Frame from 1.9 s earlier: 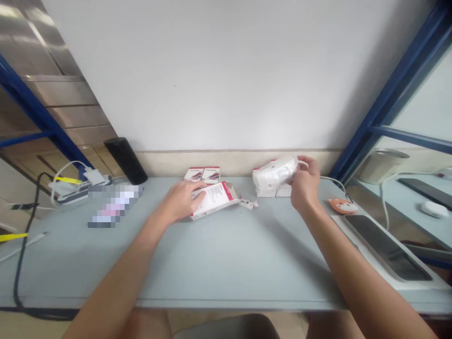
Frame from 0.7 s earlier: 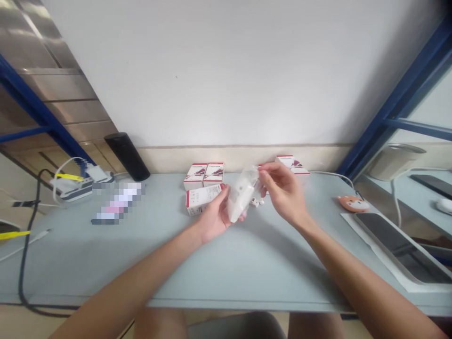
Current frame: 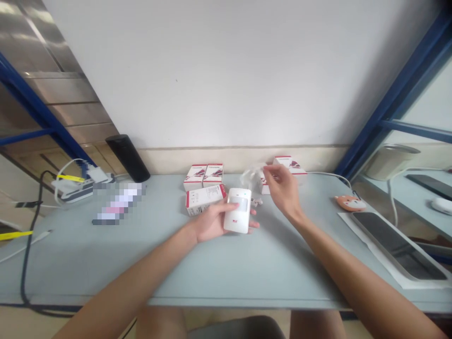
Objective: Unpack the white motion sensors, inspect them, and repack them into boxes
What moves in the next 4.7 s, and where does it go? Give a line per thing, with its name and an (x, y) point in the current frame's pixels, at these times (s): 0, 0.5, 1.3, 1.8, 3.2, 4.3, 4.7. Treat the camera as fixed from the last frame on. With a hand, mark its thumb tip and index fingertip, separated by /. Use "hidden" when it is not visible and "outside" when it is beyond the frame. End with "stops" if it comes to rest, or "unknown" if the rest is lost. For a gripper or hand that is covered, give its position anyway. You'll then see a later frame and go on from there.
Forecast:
white motion sensor: (238, 210) (236, 205) (230, 203) (232, 205) (241, 211) stops
clear plastic bag: (252, 179) (254, 174) (250, 180) (242, 184) stops
left hand: (239, 205)/(251, 202) (227, 197)/(246, 195) (223, 194)/(238, 192) (226, 198)/(242, 200) (233, 202)/(254, 209) (233, 202)/(250, 211) (233, 203)/(250, 208)
right hand: (266, 170)/(264, 171) (271, 169)/(272, 171) (258, 185)/(257, 169) (247, 182)/(241, 189) (317, 150)/(321, 157) (318, 145)/(318, 154) (316, 148)/(317, 155)

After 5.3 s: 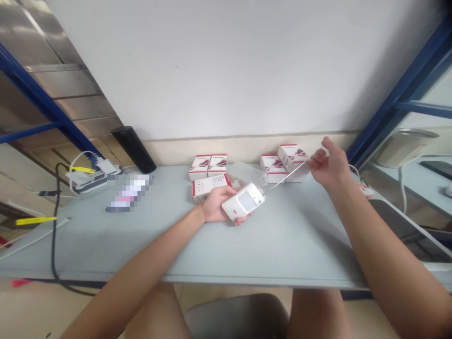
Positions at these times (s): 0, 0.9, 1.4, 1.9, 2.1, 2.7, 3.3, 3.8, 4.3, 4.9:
white motion sensor: (244, 202) (240, 204) (241, 202) (237, 198) (235, 196) (233, 190) (230, 188) (235, 194) (236, 196) (240, 196)
clear plastic bag: (246, 173) (246, 173) (246, 173) (246, 173) (246, 173) (246, 173) (271, 159) (269, 169) (267, 177) (257, 175)
left hand: (237, 192)/(256, 195) (236, 196)/(253, 194) (235, 194)/(250, 193) (232, 190)/(245, 194) (229, 189)/(244, 193) (228, 185)/(238, 184) (224, 181)/(237, 182) (230, 185)/(243, 190) (230, 187)/(246, 193) (232, 186)/(247, 176)
right hand: (319, 136)/(325, 146) (319, 136)/(325, 145) (311, 139)/(321, 150) (289, 151)/(292, 163) (263, 166)/(268, 178) (256, 176)/(254, 167) (288, 159)/(277, 150) (290, 168)/(277, 156) (286, 169)/(276, 158) (276, 168)/(268, 157)

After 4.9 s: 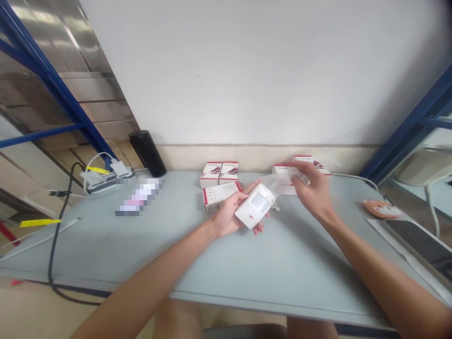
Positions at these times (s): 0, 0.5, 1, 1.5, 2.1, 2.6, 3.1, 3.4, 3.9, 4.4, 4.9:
white motion sensor: (255, 206) (251, 199) (254, 197) (256, 201) (260, 195) (261, 196) stops
clear plastic bag: (274, 186) (261, 181) (265, 174) (265, 172) (266, 179) (263, 178) (266, 181) (270, 183) (272, 184) stops
left hand: (249, 195)/(262, 186) (247, 187)/(247, 175) (254, 190)/(249, 179) (257, 202)/(248, 181) (255, 200)/(251, 178) (263, 197)/(250, 187) (264, 203)/(255, 182) (266, 204)/(259, 189) (265, 199)/(256, 189) (267, 202)/(254, 192) (263, 199)/(256, 188)
right hand: (295, 179)/(287, 167) (266, 192)/(257, 188) (269, 180)/(267, 177) (267, 189)/(270, 181) (265, 195)/(266, 196) (268, 193)/(269, 187) (274, 191)/(273, 192) (270, 198)/(266, 189) (271, 197)/(263, 185) (269, 198)/(264, 189) (273, 191)/(266, 185)

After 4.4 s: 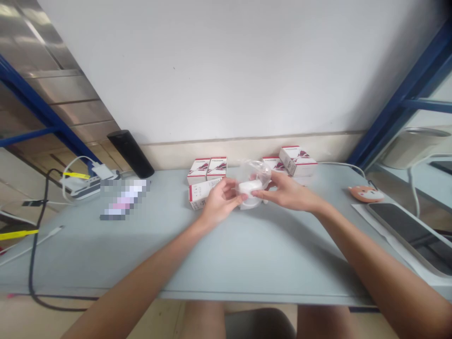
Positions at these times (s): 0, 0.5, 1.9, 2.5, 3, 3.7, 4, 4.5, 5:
white motion sensor: (249, 193) (249, 193) (245, 192) (245, 192) (240, 187) (239, 179) (235, 181) (244, 181) (242, 188)
clear plastic bag: (252, 180) (252, 180) (244, 186) (245, 189) (239, 185) (237, 178) (237, 181) (245, 182) (244, 188)
left hand: (250, 196)/(240, 187) (247, 193)/(242, 182) (249, 207)/(248, 186) (252, 211)/(248, 190) (247, 194)/(245, 185) (235, 181)/(236, 171) (237, 186)/(226, 172) (243, 193)/(233, 173) (235, 183)/(234, 179)
right hand: (253, 192)/(249, 183) (256, 185)/(251, 179) (247, 207)/(251, 201) (250, 210)/(251, 206) (248, 205)/(252, 204) (258, 166)/(261, 182) (256, 170)/(254, 176) (260, 170)/(265, 177) (256, 173)/(264, 184)

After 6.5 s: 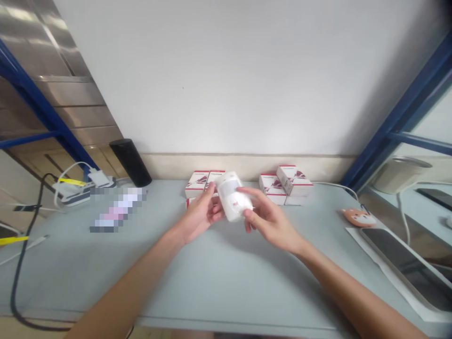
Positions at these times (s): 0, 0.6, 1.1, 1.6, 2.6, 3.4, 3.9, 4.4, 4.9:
white motion sensor: (234, 198) (251, 195) (257, 181) (266, 176) (253, 183) (248, 189) (224, 181) hidden hidden
clear plastic bag: (232, 195) (251, 190) (258, 179) (268, 172) (255, 180) (249, 187) (224, 176) hidden hidden
red and white sensor box: (196, 204) (222, 204) (224, 208) (232, 208) (227, 206) stops
left hand: (216, 183)/(224, 199) (226, 216)/(232, 193) (226, 218)/(242, 199) (235, 220)/(244, 194) (235, 217)/(235, 189) (234, 213)/(229, 190) (226, 201)/(211, 179) unknown
right hand: (245, 209)/(236, 192) (250, 200)/(251, 186) (253, 198)/(259, 183) (254, 198)/(261, 184) (248, 206)/(245, 190) (251, 204)/(242, 199) (264, 197)/(258, 186) (252, 215)/(248, 208) (263, 192)/(260, 187)

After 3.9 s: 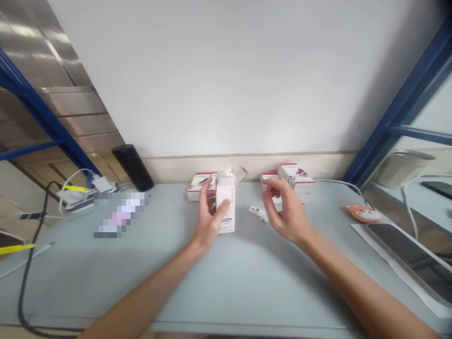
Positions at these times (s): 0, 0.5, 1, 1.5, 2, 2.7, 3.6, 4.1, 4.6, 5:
red and white sensor box: (225, 207) (227, 207) (228, 208) (240, 212) (240, 207) (233, 209) (234, 207) (235, 210) (248, 220) (250, 221)
small white mounting bracket: (258, 213) (257, 211) (264, 210) (242, 197) (238, 196) (233, 195) (236, 192) (237, 195) (248, 205) hidden
right hand: (266, 195)/(260, 184) (256, 215)/(251, 208) (266, 190)/(262, 185) (252, 207)/(246, 205) (253, 205)/(243, 196) (263, 200)/(258, 198) (253, 208)/(249, 189) (254, 208)/(254, 185) (259, 196)/(261, 181) (257, 201)/(251, 195)

